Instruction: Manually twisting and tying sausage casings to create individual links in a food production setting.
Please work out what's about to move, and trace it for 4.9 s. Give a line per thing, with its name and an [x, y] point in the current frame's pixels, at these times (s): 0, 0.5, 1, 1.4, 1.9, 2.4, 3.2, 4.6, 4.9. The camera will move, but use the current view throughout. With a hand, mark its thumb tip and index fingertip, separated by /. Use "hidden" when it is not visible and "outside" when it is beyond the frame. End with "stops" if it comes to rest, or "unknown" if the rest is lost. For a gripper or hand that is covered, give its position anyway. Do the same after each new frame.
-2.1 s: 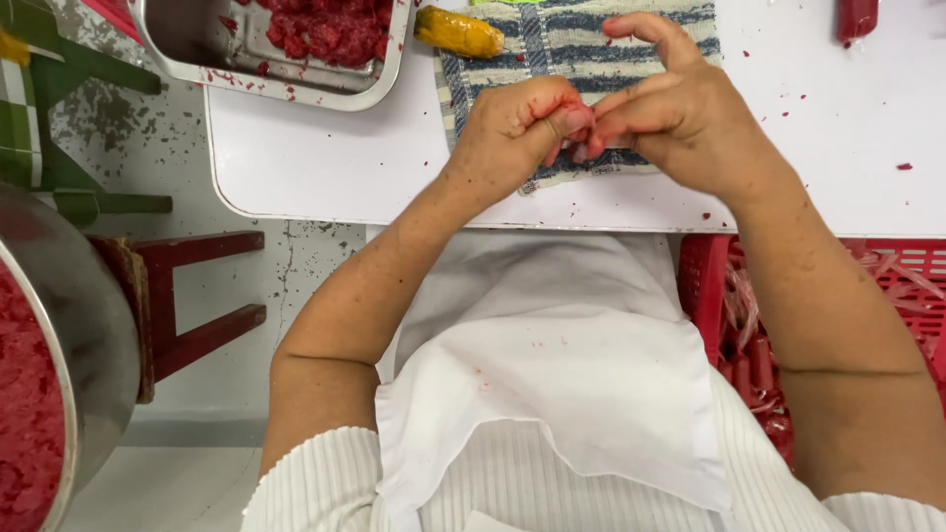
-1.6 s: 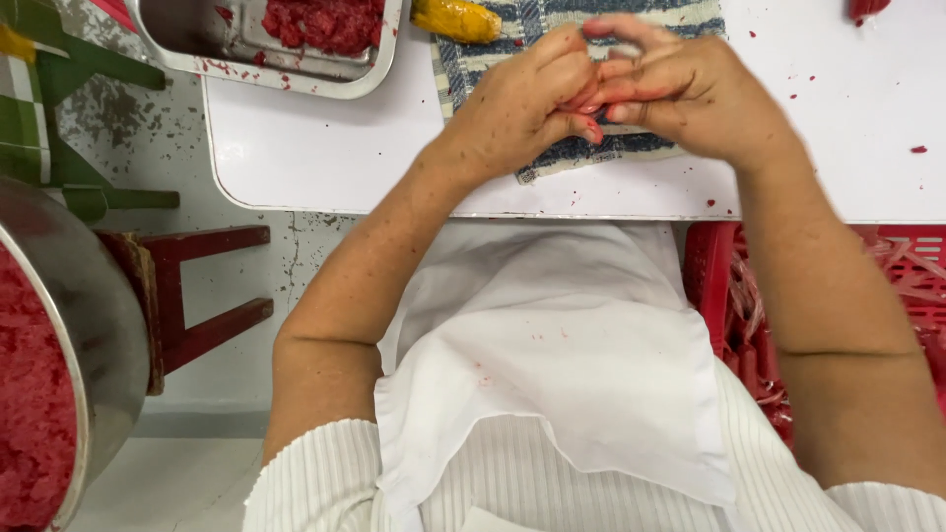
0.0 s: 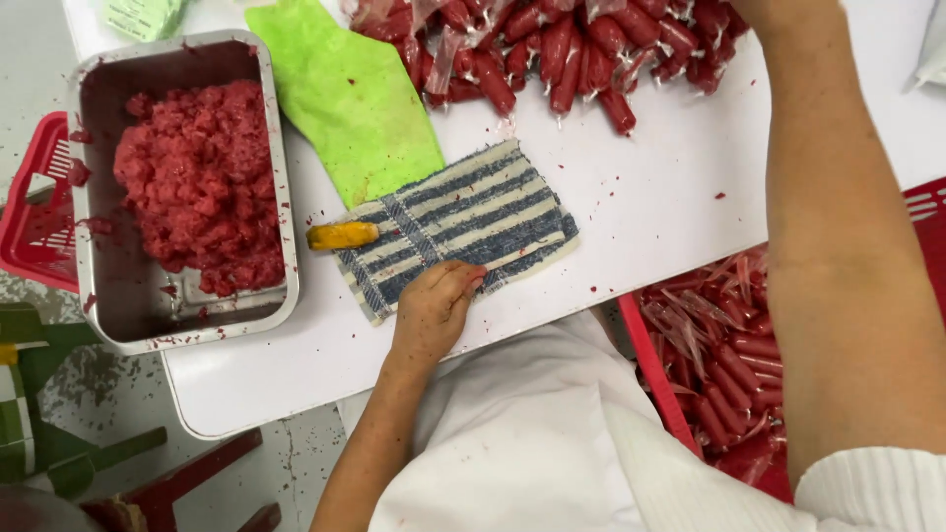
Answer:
red sausage in clear casing: hidden [533, 215] [484, 267] [445, 283] [435, 322] [422, 326] [306, 469] [462, 321] [479, 291]
left hand: [473, 276]/[482, 268] [444, 217]/[487, 183] [474, 236]/[464, 214] [470, 293]/[452, 271] [452, 335]/[418, 351] [457, 342]/[427, 336] [307, 468]/[314, 477] [423, 327]/[444, 316] [311, 297]/[347, 286]

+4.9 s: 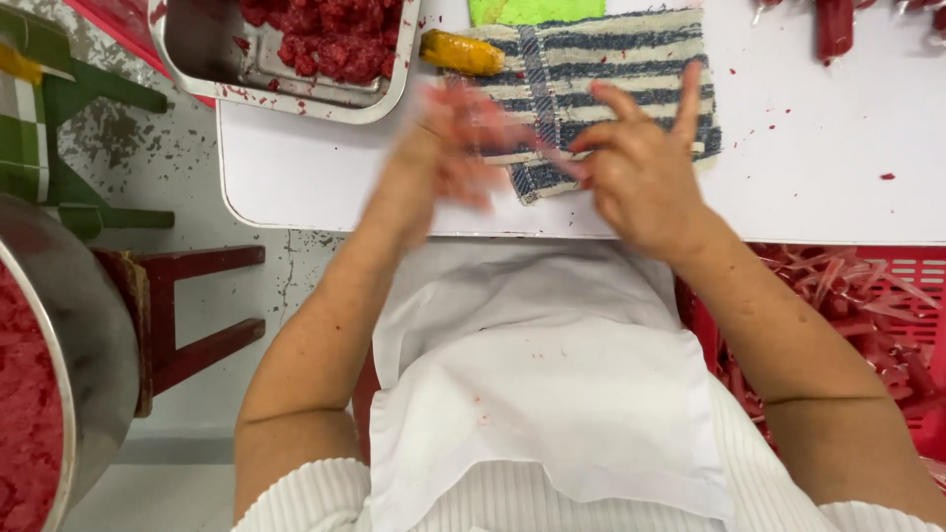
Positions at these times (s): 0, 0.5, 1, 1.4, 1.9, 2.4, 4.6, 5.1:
red sausage in clear casing: [606, 174] [569, 195] [566, 197] [571, 103] [605, 151] [600, 117] hidden hidden
left hand: [442, 98]/[471, 108] [536, 267]/[544, 278] [584, 177]/[598, 186] [591, 149]/[588, 176] [608, 187]/[603, 138] [612, 181]/[599, 134] [627, 169]/[637, 163] [620, 152]/[628, 130]
right hand: [589, 170]/[587, 186] [572, 245]/[552, 253] [614, 167]/[621, 156] [617, 131]/[603, 153] [610, 146]/[600, 162] [608, 100]/[606, 86] unknown

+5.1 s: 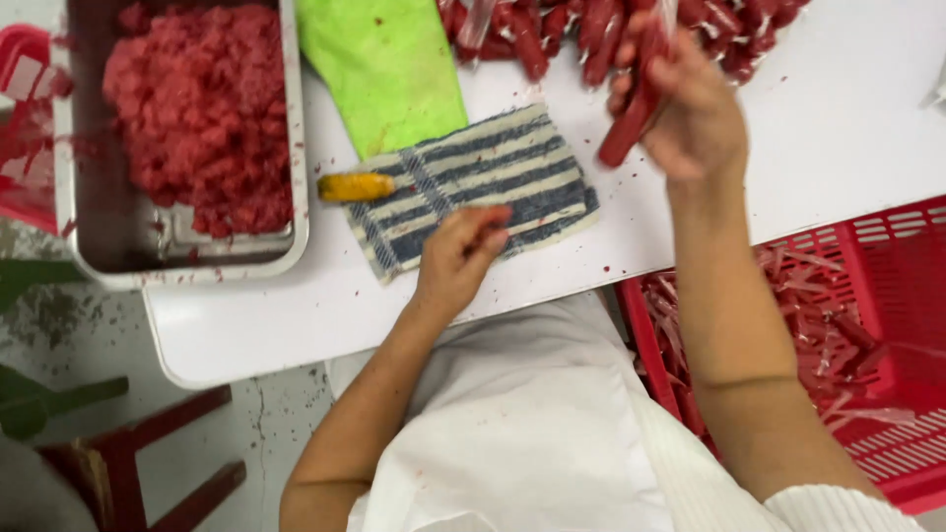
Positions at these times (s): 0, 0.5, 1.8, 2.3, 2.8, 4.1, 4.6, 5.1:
red sausage in clear casing: [639, 103] [498, 262] [440, 284] [358, 369] [292, 392] [508, 257] [498, 368] [445, 214]
left hand: [503, 239]/[506, 218] [525, 280]/[505, 245] [459, 291]/[439, 273] [364, 368]/[342, 388] [303, 399]/[325, 395] [345, 287]/[394, 247] [475, 318]/[475, 311] [475, 249]/[487, 271]
right hand: [639, 73]/[632, 38] [566, 176]/[511, 175] [445, 256]/[456, 257] [392, 306]/[390, 275] unknown

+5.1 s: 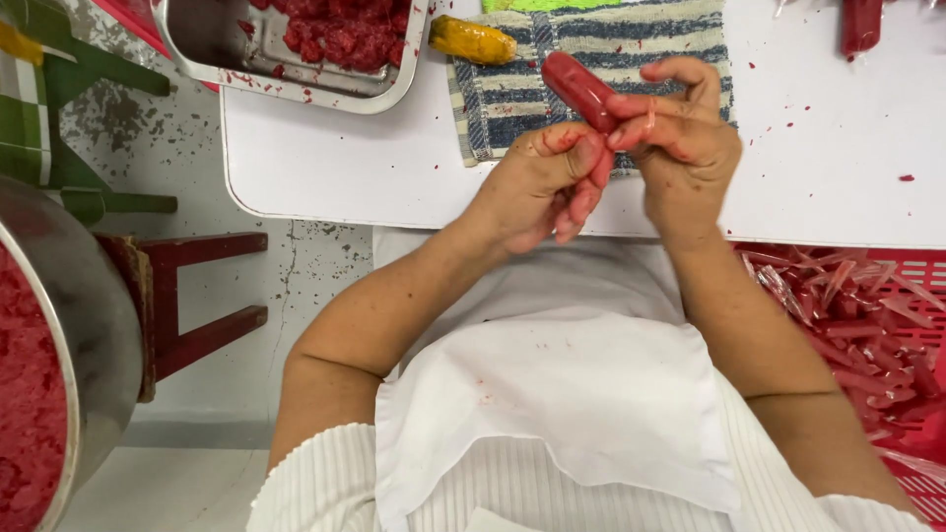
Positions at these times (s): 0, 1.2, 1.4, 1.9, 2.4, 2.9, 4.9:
red sausage in clear casing: [581, 92] [614, 127] [637, 137] [700, 242] hidden hidden hidden
red sausage in clear casing: hidden hidden hidden hidden hidden [643, 154] [335, 268]
left hand: [600, 144]/[601, 175] [604, 162]/[596, 120] [631, 139]/[637, 124] [708, 136]/[715, 140] outside [533, 153]/[566, 104] [360, 274]/[347, 285]
right hand: [618, 124]/[611, 137] [608, 127]/[637, 95] [617, 123]/[657, 94] [709, 239]/[688, 233] [736, 264]/[686, 249] [798, 24]/[746, 64] outside

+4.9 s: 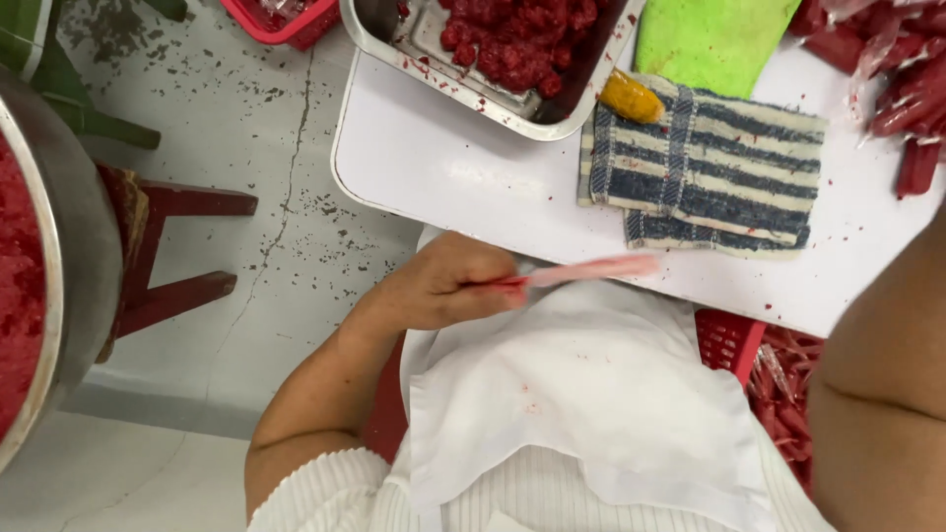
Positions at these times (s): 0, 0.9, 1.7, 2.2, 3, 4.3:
red sausage in clear casing: [495, 284] [673, 240] [652, 231] [667, 250] [698, 217] [696, 218]
left hand: [530, 298]/[498, 302] [772, 197]/[781, 199] [634, 248]/[635, 266] [652, 253]/[675, 249] [656, 224]/[646, 239] [729, 225]/[724, 211]
right hand: [922, 116]/[913, 28] [696, 234]/[687, 229] [640, 242]/[621, 232] [709, 239]/[689, 217] [720, 248]/[709, 247] [696, 212]/[681, 171]

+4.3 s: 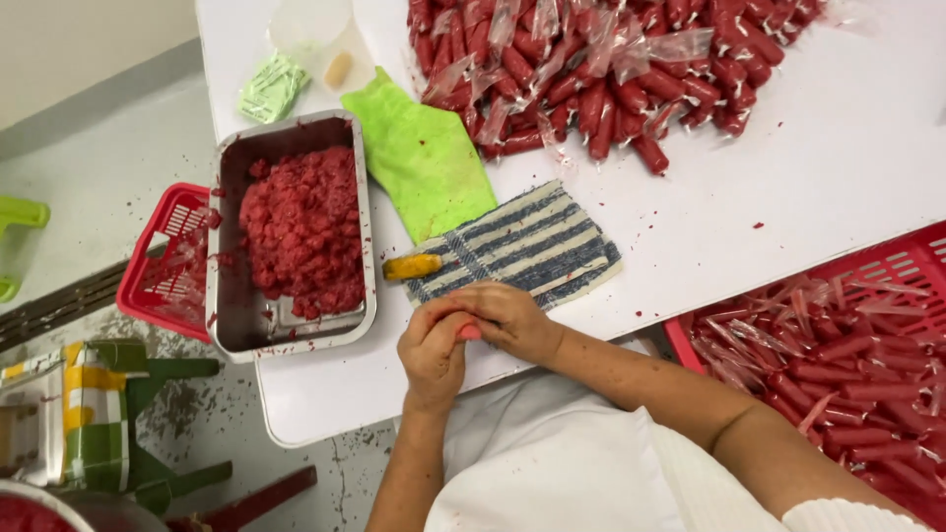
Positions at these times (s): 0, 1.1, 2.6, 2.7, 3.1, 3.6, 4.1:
red sausage in clear casing: hidden hidden [463, 315] [456, 321] [464, 312] [420, 372] [367, 446]
left hand: [480, 322]/[477, 314] [488, 292]/[494, 285] [470, 328]/[467, 318] [466, 335]/[461, 326] [474, 341]/[448, 291] unknown
right hand: [466, 324]/[446, 304] outside [479, 307]/[481, 302] [476, 306]/[472, 305] [476, 288]/[479, 279] [443, 276]/[418, 284] [408, 257]/[395, 266]

